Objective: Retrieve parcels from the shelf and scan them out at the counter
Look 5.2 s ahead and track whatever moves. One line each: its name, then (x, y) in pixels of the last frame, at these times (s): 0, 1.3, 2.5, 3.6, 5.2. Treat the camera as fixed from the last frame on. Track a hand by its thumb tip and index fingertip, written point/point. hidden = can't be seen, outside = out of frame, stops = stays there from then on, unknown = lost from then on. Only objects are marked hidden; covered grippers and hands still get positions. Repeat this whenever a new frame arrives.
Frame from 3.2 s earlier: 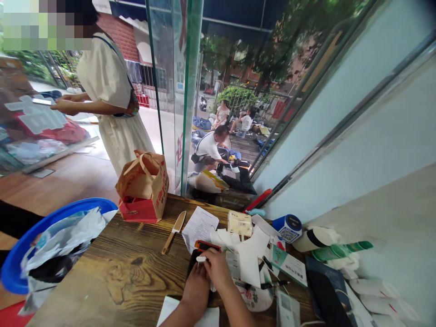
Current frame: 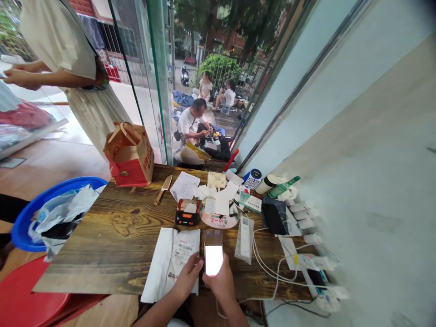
smartphone: (213, 253) (211, 286) (212, 293) (210, 288) (217, 294)
left hand: (202, 262)/(200, 256) (197, 268)/(213, 272) (202, 281)/(211, 267) (199, 292)/(203, 260) (199, 306)/(210, 272)
right hand: (206, 270)/(216, 252) (209, 280)/(211, 267) (220, 278)/(213, 266) (217, 290)/(210, 268) (225, 306)/(214, 272)

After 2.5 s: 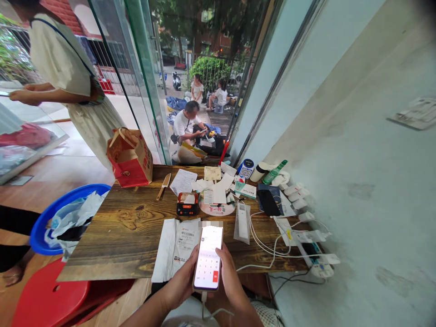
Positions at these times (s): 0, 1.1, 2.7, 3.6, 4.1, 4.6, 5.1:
smartphone: (208, 257) (207, 255) (213, 259) (188, 263) (188, 263) (189, 263) (194, 259)
white plastic mailer parcel: (176, 248) (176, 248) (176, 248) (179, 242) (178, 243) (178, 242) (175, 236)
left hand: (200, 249)/(209, 243) (198, 259)/(203, 239) (200, 274)/(210, 248) (170, 281)/(170, 265) (167, 282)/(170, 266) (168, 278)/(171, 261) (178, 247)/(188, 247)
right hand: (215, 247)/(210, 242) (214, 259)/(209, 244) (221, 268)/(212, 247) (200, 253)/(191, 249) (200, 253)/(192, 249) (195, 266)/(193, 248) (199, 284)/(198, 244)

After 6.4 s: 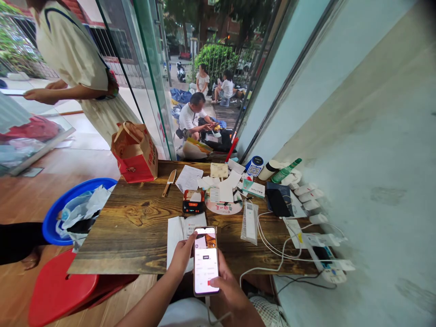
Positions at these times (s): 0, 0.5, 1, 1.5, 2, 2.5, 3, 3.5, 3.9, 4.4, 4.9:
smartphone: (206, 261) (206, 261) (207, 261) (207, 261) (199, 268) (196, 263) (197, 262) (220, 239) stops
right hand: (210, 284)/(208, 246) (210, 284)/(207, 247) (213, 266)/(208, 248) (212, 254)/(209, 248) (209, 255)/(197, 257) (205, 251)/(196, 250) (205, 249)/(195, 250) (225, 231)/(223, 236) (206, 206)/(207, 203) (198, 197)/(197, 198) (197, 197)/(198, 200)

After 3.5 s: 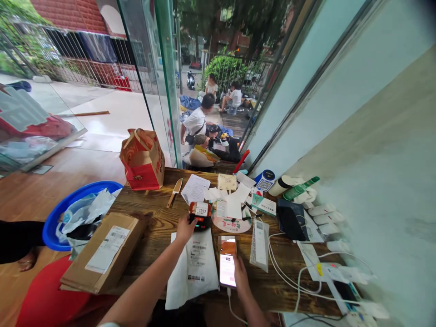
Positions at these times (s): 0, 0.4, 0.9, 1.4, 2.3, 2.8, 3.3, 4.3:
smartphone: (228, 263) (228, 262) (228, 262) (228, 262) (230, 255) (227, 258) (206, 268) (163, 301)
white plastic mailer parcel: (193, 266) (193, 266) (193, 266) (193, 266) (195, 262) (183, 192) (183, 188) (183, 188)
brown cardboard box: (106, 252) (106, 252) (106, 252) (106, 252) (106, 252) (106, 252) (107, 255) (118, 264)
left hand: (195, 220)/(192, 216) (203, 211)/(200, 210) (202, 205)/(201, 205) (203, 202)/(200, 204) (183, 286)/(183, 274) (164, 207)/(156, 203) (131, 256)/(100, 251) (102, 303)/(107, 289)
right hand: (233, 253)/(230, 258) (213, 222)/(214, 218) (205, 211)/(204, 212) (204, 212)/(205, 215) (226, 265)/(238, 252) unknown

